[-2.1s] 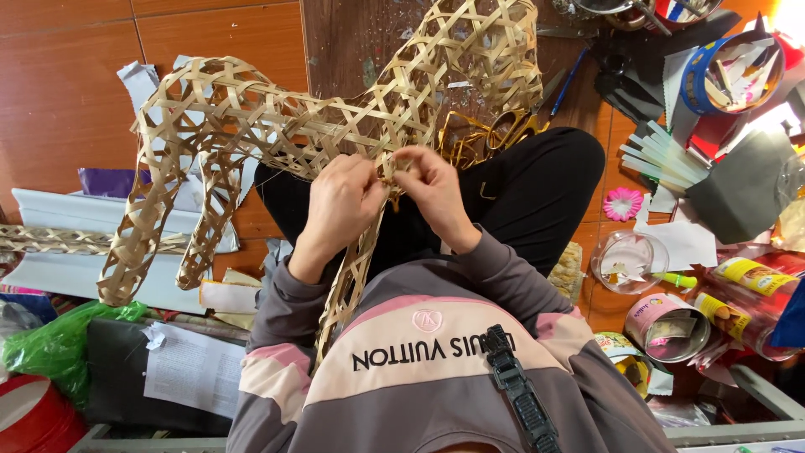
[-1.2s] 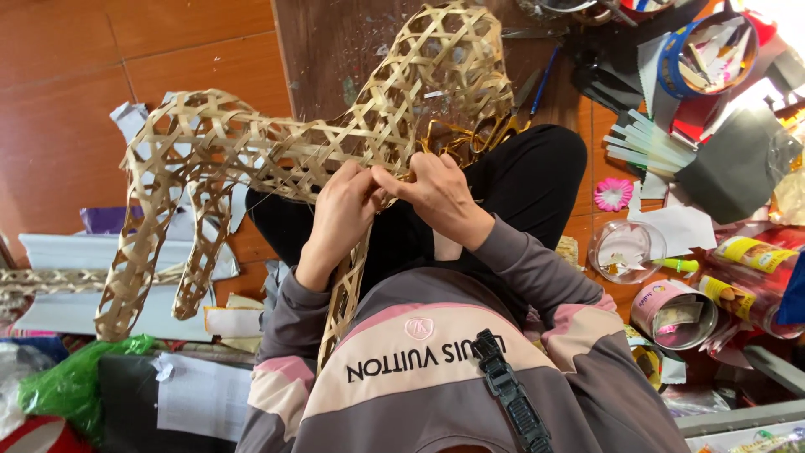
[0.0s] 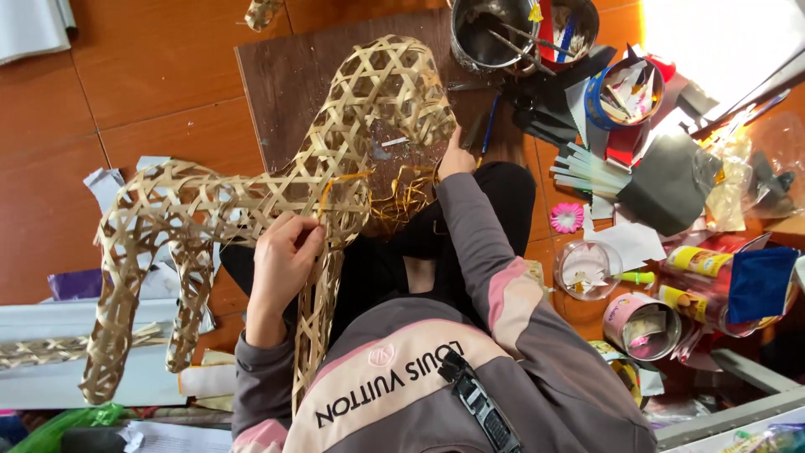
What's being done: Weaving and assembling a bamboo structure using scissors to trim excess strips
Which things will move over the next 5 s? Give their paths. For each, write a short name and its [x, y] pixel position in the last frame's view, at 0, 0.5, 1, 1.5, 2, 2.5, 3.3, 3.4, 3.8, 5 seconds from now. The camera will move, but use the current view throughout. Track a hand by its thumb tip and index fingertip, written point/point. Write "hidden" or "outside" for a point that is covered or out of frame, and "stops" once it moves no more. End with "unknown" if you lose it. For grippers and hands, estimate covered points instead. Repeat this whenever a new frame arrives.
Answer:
woven bamboo horse frame: [283, 201] [262, 208] [252, 213] [248, 211] [256, 212] [250, 212] [16, 32] [96, 47] [245, 72] outside
gold-handled scissors: hidden [488, 164] [379, 260] [399, 249] [439, 185] [441, 202] stops
gold tie strip: [330, 186] [326, 196] [354, 208] [319, 181] [341, 204] [361, 219] [361, 208] [359, 196] [355, 147] [348, 153]
left hand: [322, 229]/[322, 229] [322, 225]/[321, 218] [342, 228]/[344, 225] [317, 220]/[318, 216] [327, 223]/[331, 218] [340, 209]/[332, 195] outside outside/[100, 3] [309, 79]/[237, 44] [228, 36]/[247, 30]
right hand: [447, 165]/[461, 128] [468, 177]/[459, 176] [364, 282]/[366, 244] [390, 251]/[386, 255] [442, 195]/[444, 195] [377, 229]/[364, 224] [369, 201]/[356, 192] [370, 177]/[362, 146] [367, 145]/[381, 115] [345, 155]/[349, 134]

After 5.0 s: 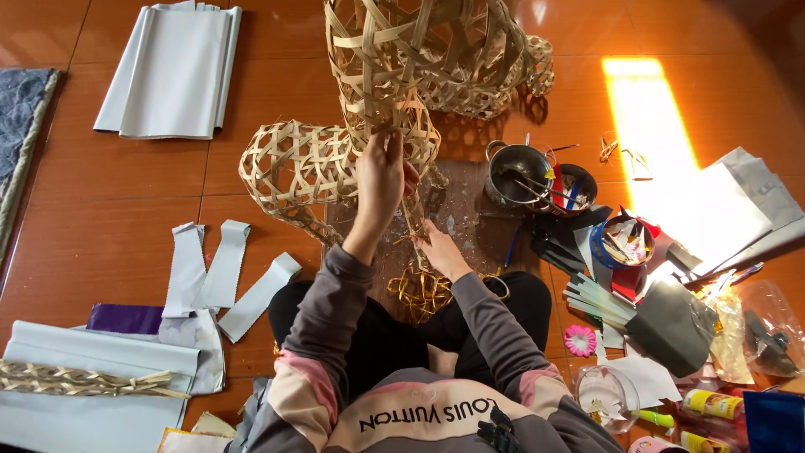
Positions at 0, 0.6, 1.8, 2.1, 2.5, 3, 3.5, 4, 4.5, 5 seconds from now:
woven bamboo horse frame: [371, 120] [375, 121] [389, 116] [386, 115] [384, 114] [390, 109] [390, 111] [394, 109] [389, 116] [386, 116]
gold tie strip: [415, 237] [451, 209] [428, 212] [425, 217] [424, 217] [435, 229] [434, 219] [417, 204] [428, 219] [421, 212]
left hand: [401, 136]/[404, 138] [399, 135]/[405, 133] [397, 139]/[405, 137] [395, 141]/[389, 141] [394, 146]/[385, 149] [386, 144]/[388, 147] [412, 163]/[414, 178] [406, 172]/[404, 172] [397, 171]/[401, 171] [403, 162]/[403, 166]
right hand: [413, 237]/[418, 224] [455, 197]/[449, 180] [416, 146]/[405, 152] [416, 153]/[404, 148] [414, 154]/[402, 143] [417, 167]/[412, 148] [418, 161]/[415, 158] [424, 172]/[417, 160] [413, 175]/[413, 176] [408, 165]/[404, 150]

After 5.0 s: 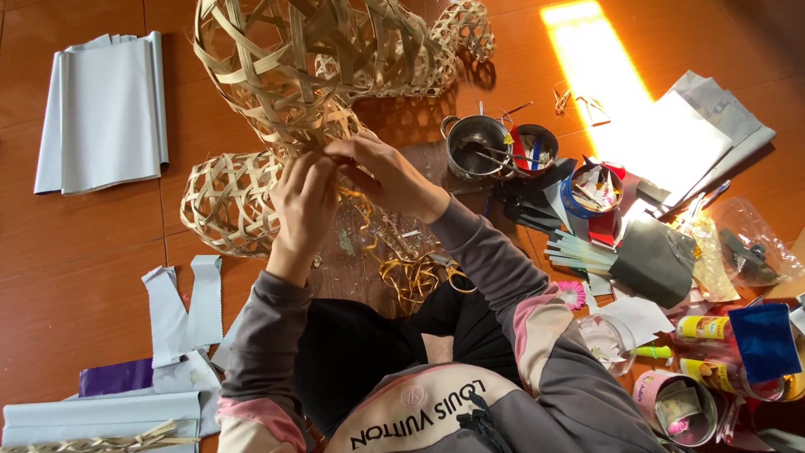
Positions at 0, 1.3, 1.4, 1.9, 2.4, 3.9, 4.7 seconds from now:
woven bamboo horse frame: [299, 123] [306, 115] [306, 118] [307, 114] [307, 124] [297, 131] [306, 166]
gold-handled scissors: [453, 271] [453, 271] [453, 271] [453, 271] [453, 271] [453, 271] [448, 250]
gold tie strip: [362, 214] [351, 225] [356, 221] [365, 211] [389, 202] [350, 206] [336, 161]
right hand: [335, 170]/[325, 155] [348, 158]/[345, 161] [350, 157]/[349, 159] [348, 173]/[351, 175] [382, 151]/[386, 111] [342, 151]/[329, 154] [401, 254]/[401, 250]

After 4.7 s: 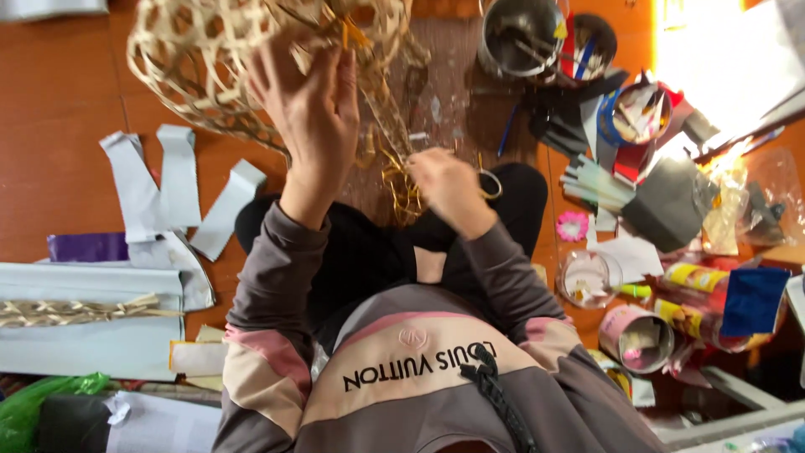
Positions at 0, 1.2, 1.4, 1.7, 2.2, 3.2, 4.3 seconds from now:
woven bamboo horse frame: [308, 38] outside outside outside outside outside outside
gold-handled scissors: [475, 181] [370, 149] [358, 136] [360, 149] [429, 195] hidden [549, 372]
gold tie strip: [352, 38] [322, 58] [310, 60] [311, 59] [318, 181] [422, 148] [399, 115]
left hand: [349, 47]/[340, 54] [322, 77]/[323, 90] [316, 77]/[320, 91] [309, 76]/[317, 92] [299, 78]/[316, 96] [305, 71]/[313, 80] [303, 1]/outside
right hand: [414, 172]/[414, 167] [414, 150]/[367, 123] [412, 140]/[356, 117] [417, 148]/[357, 131] [420, 185]/[418, 171] [402, 46]/[401, 55] outside

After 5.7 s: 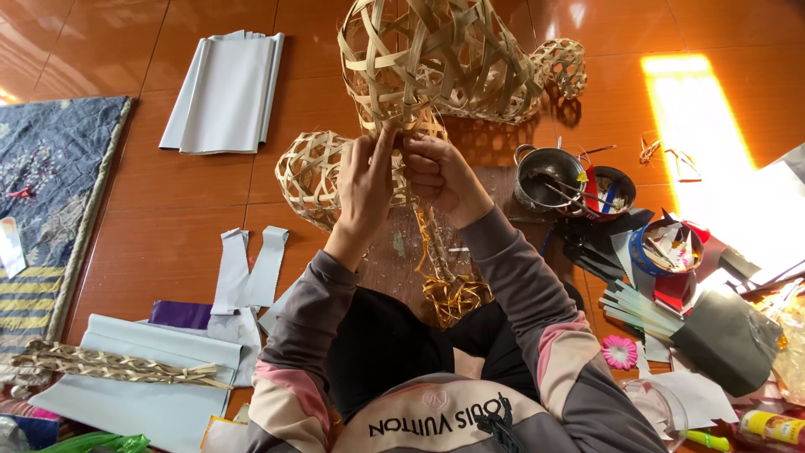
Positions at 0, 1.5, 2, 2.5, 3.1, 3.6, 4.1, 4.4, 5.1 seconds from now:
gold tie strip: [421, 224] [443, 229] [423, 231] [436, 231] [453, 232] [450, 230] [434, 214] [420, 201] [404, 233]
left hand: [378, 149]/[391, 122] [386, 133]/[388, 129] [386, 138]/[384, 131] [383, 135]/[382, 143] [376, 146]/[381, 143] [379, 151]/[376, 151] [408, 164]/[405, 172] [403, 161]/[400, 165] [414, 164]/[412, 163]
right hand: [408, 141]/[411, 143] [412, 140]/[401, 141] [412, 141]/[421, 149] [407, 144]/[401, 142] [412, 153]/[401, 147] [414, 154]/[404, 145] [416, 145]/[420, 150] [422, 158]/[423, 159] [421, 156]/[410, 146]

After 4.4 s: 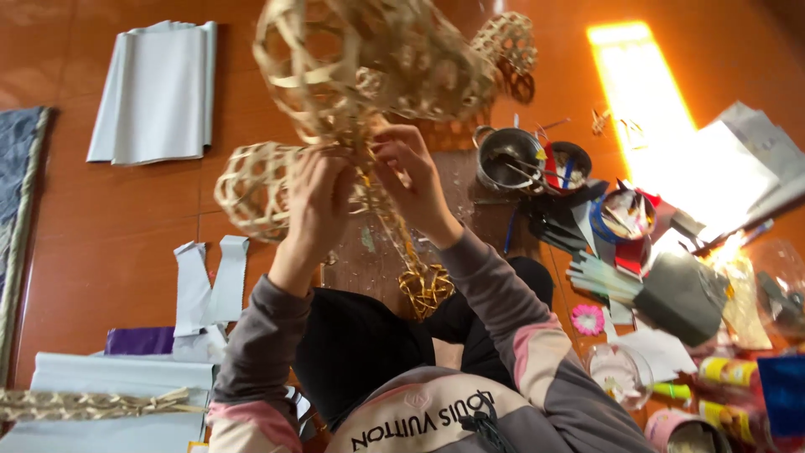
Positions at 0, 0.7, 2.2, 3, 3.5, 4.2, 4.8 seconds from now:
gold tie strip: [377, 208] [364, 242] [356, 248] [360, 223] [441, 207] [378, 239] [374, 204]
left hand: [354, 166]/[352, 171] [367, 168]/[365, 167] [364, 167]/[361, 161] [357, 159]/[353, 148] [366, 162]/[369, 142] [358, 151]/[344, 125] [358, 150]/[354, 128]
right hand: [374, 161]/[376, 163] [373, 159]/[360, 150] [373, 137]/[376, 144] [365, 156]/[371, 155] [353, 158]/[344, 134] [357, 142]/[359, 152] [363, 138]/[362, 135]

